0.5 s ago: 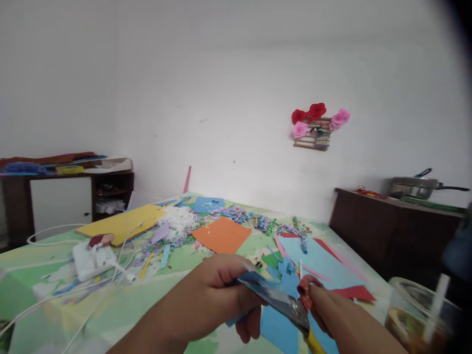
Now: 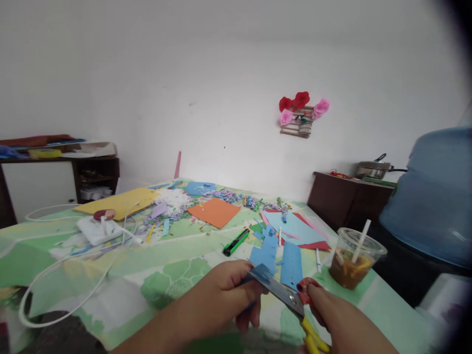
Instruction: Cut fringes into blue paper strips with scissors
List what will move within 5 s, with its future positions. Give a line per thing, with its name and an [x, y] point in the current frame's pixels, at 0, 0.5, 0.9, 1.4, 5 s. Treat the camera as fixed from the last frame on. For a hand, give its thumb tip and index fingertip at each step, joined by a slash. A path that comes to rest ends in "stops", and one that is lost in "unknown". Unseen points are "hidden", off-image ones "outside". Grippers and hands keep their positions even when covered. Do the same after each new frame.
yellow-handled scissors: [296, 305] outside [304, 327] [294, 268] [250, 218]
blue paper strip: [257, 274] [269, 319] [267, 298] [266, 237] [228, 192]
left hand: [267, 284]/[257, 305] [271, 335]/outside [268, 304]/outside [270, 240]/[264, 269] [230, 195]/[227, 207]
right hand: [303, 346]/[294, 301] outside/[299, 339] outside/[288, 297] [293, 289]/[288, 254] [250, 234]/[242, 209]

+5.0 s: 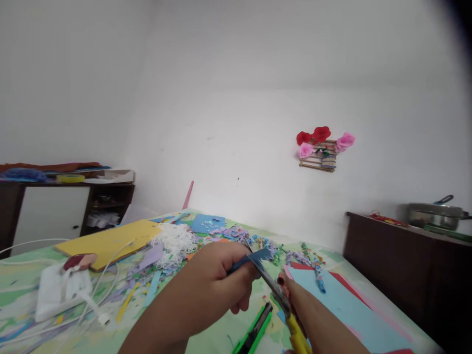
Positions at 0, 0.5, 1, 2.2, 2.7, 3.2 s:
blue paper strip: [251, 259] [251, 257] [250, 270] [256, 265] [259, 274] [259, 266]
left hand: [254, 266]/[248, 295] [262, 257]/[245, 295] [261, 269]/[258, 294] [255, 280]/[259, 308] [265, 294]/[264, 318] [253, 277]/[260, 310]

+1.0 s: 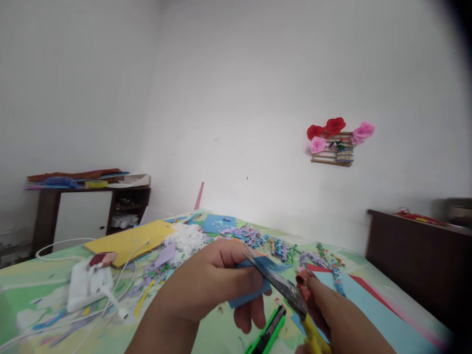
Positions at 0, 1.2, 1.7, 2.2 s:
blue paper strip: [255, 274] [262, 269] [264, 278] [266, 270]
left hand: [267, 273]/[264, 301] [261, 285]/[265, 317] [271, 302]/[269, 328] [259, 282]/[266, 318]

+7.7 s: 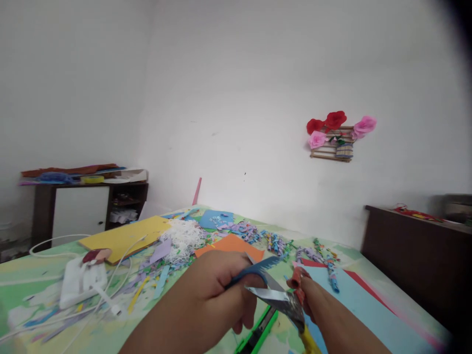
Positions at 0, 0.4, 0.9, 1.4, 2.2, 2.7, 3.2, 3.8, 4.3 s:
yellow-handled scissors: [296, 313] [294, 313] [292, 319] [289, 304] [286, 296] [283, 300] [281, 303] [281, 310] [280, 310]
blue paper strip: [255, 269] [261, 273] [264, 277] [255, 272] [251, 257] [254, 264] [243, 261] [251, 269] [254, 273]
left hand: [255, 282]/[248, 322] [248, 294]/[254, 330] [266, 291]/[251, 325] [263, 290]/[264, 304] [251, 267]/[248, 298] [257, 278]/[246, 316] [249, 278]/[238, 306] [247, 283]/[243, 321] [252, 288]/[252, 310]
right hand: [300, 351]/[285, 290] outside/[282, 295] [299, 347]/[281, 301] [300, 339]/[284, 299] [289, 342]/[277, 280] unknown

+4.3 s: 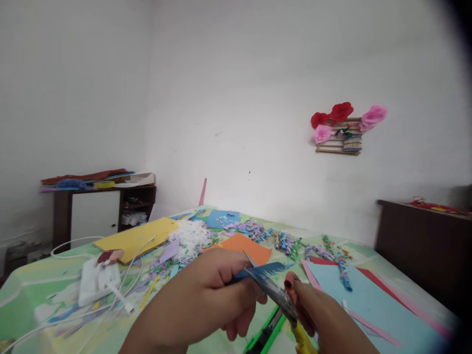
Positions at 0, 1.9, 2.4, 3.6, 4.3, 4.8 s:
yellow-handled scissors: [289, 309] [290, 303] [290, 310] [293, 300] [297, 309] [297, 305]
blue paper strip: [259, 271] [252, 259] [257, 266] [254, 256] [265, 272] [263, 271]
left hand: [258, 286]/[258, 308] [262, 274]/[252, 300] [255, 286]/[248, 322] [255, 277]/[260, 301] [261, 288]/[257, 319] [263, 290]/[266, 310]
right hand: [290, 350]/[278, 301] [284, 336]/[277, 283] [284, 310]/[276, 295] [287, 343]/[279, 276] [295, 345]/[288, 299] unknown

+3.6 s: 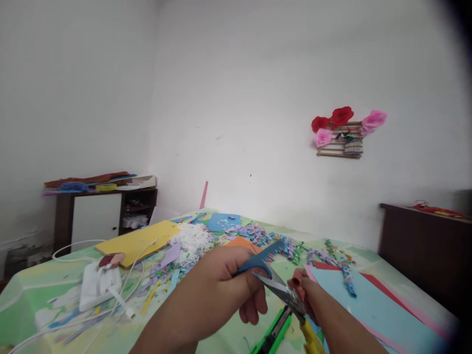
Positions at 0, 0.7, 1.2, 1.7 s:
yellow-handled scissors: [297, 306] [302, 315] [302, 312] [302, 308]
blue paper strip: [258, 261] [270, 277] [267, 275] [268, 265]
left hand: [259, 282]/[265, 306] [266, 294]/[262, 326] [268, 295]/[271, 316] [270, 283]/[267, 318]
right hand: [292, 351]/[283, 282] [300, 353]/[292, 305] unknown

